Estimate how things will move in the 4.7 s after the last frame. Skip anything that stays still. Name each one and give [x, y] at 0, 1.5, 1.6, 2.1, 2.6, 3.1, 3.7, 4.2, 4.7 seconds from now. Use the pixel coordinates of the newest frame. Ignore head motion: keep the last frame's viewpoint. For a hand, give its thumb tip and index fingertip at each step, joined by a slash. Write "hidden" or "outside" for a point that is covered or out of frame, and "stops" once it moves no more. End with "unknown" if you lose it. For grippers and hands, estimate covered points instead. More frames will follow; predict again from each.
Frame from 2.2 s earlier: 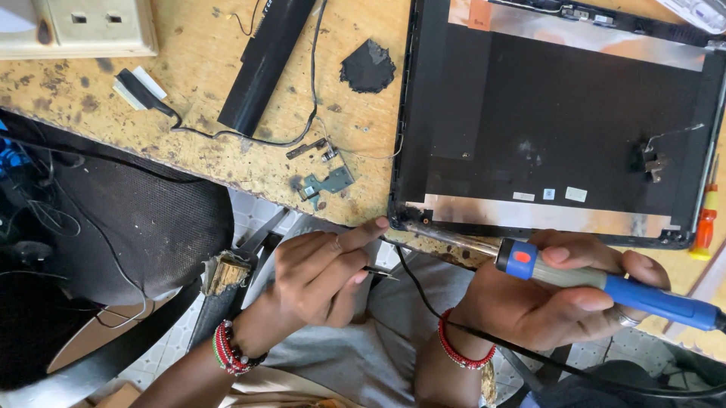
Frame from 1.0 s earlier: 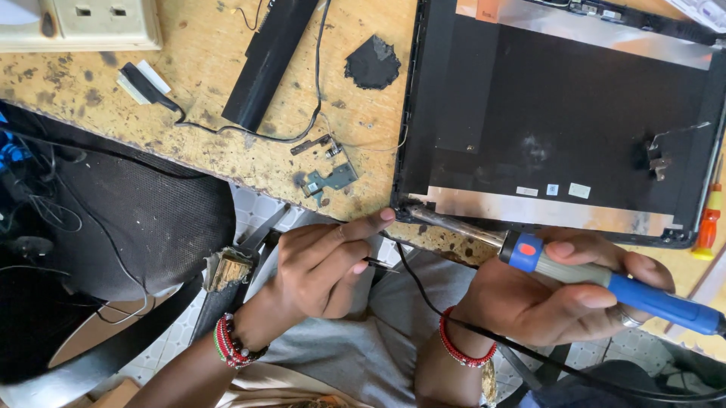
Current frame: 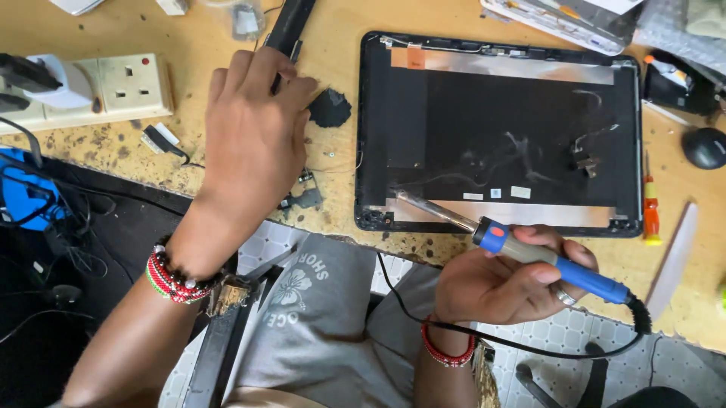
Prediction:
blue and grey soldering iron: [514, 247] [499, 229] [497, 229] [494, 230] stops
flat black plastic scrap: [330, 109] [355, 160] [355, 162] [355, 169] stops
left hand: [293, 116]/[308, 90] [339, 167]/[332, 166] [337, 170]/[332, 169] [340, 181]/[334, 177] stops
right hand: [553, 270]/[571, 245] [528, 263]/[542, 240] [526, 263]/[543, 239] [525, 263]/[538, 241] stops

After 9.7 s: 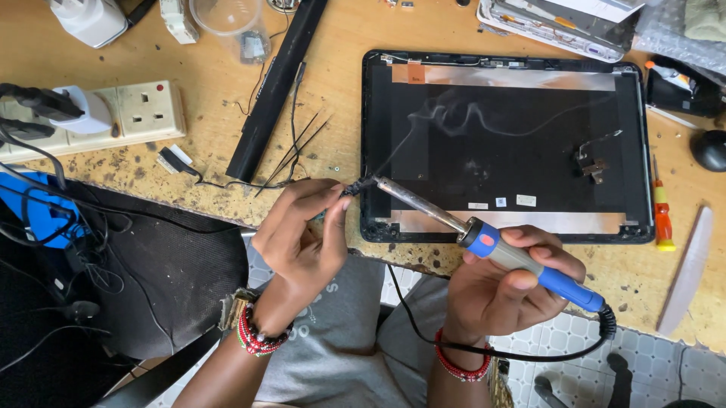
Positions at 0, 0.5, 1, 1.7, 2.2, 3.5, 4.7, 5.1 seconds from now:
blue and grey soldering iron: [491, 246] [490, 245] [491, 247] [497, 246] [507, 253] [522, 250] [494, 240] [495, 241]
flat black plastic scrap: [357, 187] [356, 189] [359, 190] [361, 191] [361, 196] [365, 250] stops
left hand: [343, 197]/[338, 193] [344, 198]/[342, 194] [348, 200]/[343, 199] [349, 199]/[342, 201] [345, 206]/[339, 201] [352, 255]/[348, 244] stops
right hand: [528, 277]/[541, 256] [526, 278]/[538, 258] [524, 278]/[538, 258] [532, 277]/[543, 256] [544, 281]/[552, 262] [559, 266]/[559, 250] [519, 242]/[530, 232] [520, 241]/[532, 233]

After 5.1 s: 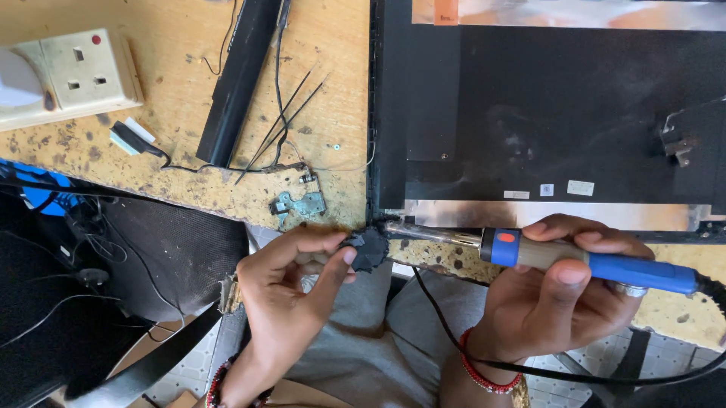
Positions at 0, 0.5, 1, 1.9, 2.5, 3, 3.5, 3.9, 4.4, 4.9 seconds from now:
flat black plastic scrap: [365, 249] [362, 256] [359, 258] [358, 275] [365, 282] [363, 279] stops
left hand: [349, 254]/[344, 241] [346, 259]/[341, 248] [342, 259]/[335, 247] [347, 271]/[349, 255] [355, 280]/[361, 231] [352, 278]/[363, 231] stops

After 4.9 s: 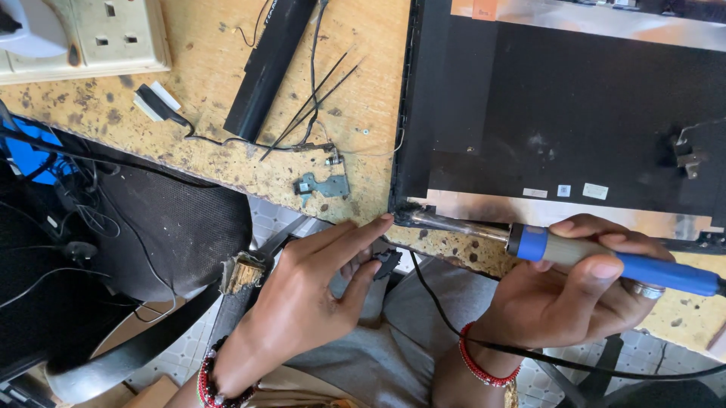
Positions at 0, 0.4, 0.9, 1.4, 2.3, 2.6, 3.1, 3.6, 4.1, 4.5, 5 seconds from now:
right hand: [606, 255]/[614, 241] [601, 265]/[616, 247] [601, 264]/[615, 248] [599, 261]/[617, 244] [599, 264]/[607, 247] [601, 265]/[615, 244] [603, 268]/[611, 250] [610, 271]/[616, 251] [602, 268]/[613, 248] stops

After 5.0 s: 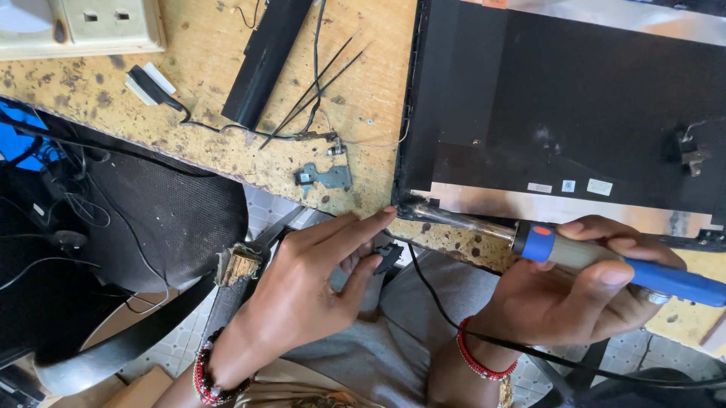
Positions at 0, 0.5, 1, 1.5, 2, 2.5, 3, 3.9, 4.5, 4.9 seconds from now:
blue and grey soldering iron: [566, 252] [563, 252] [564, 253] [615, 280] [615, 274] [627, 280] [630, 276] [623, 255] stops
flat black plastic scrap: [387, 257] [387, 257] [386, 257] [348, 112] [359, 36] stops
metal laptop hinge bracket: [327, 172] [327, 172] [327, 172] [327, 172] [327, 172] [327, 172] [328, 199] [440, 230] [438, 224] [438, 221]
left hand: [372, 255]/[394, 210] [371, 255]/[393, 210] [372, 256]/[393, 214] [327, 117]/[340, 96] [346, 46]/outside [337, 245]/[296, 204] [305, 240]/[318, 228] [417, 250]/[422, 242] [417, 240]/[417, 238] [413, 238]/[420, 232]
right hand: [610, 263]/[620, 243] [610, 267]/[617, 246] [614, 265]/[621, 251] [686, 315]/[674, 286] [684, 300]/[675, 280] [705, 315]/[685, 288] [713, 318]/[689, 287] [684, 298]/[690, 268] [688, 298]/[689, 269] [688, 304]/[697, 274]

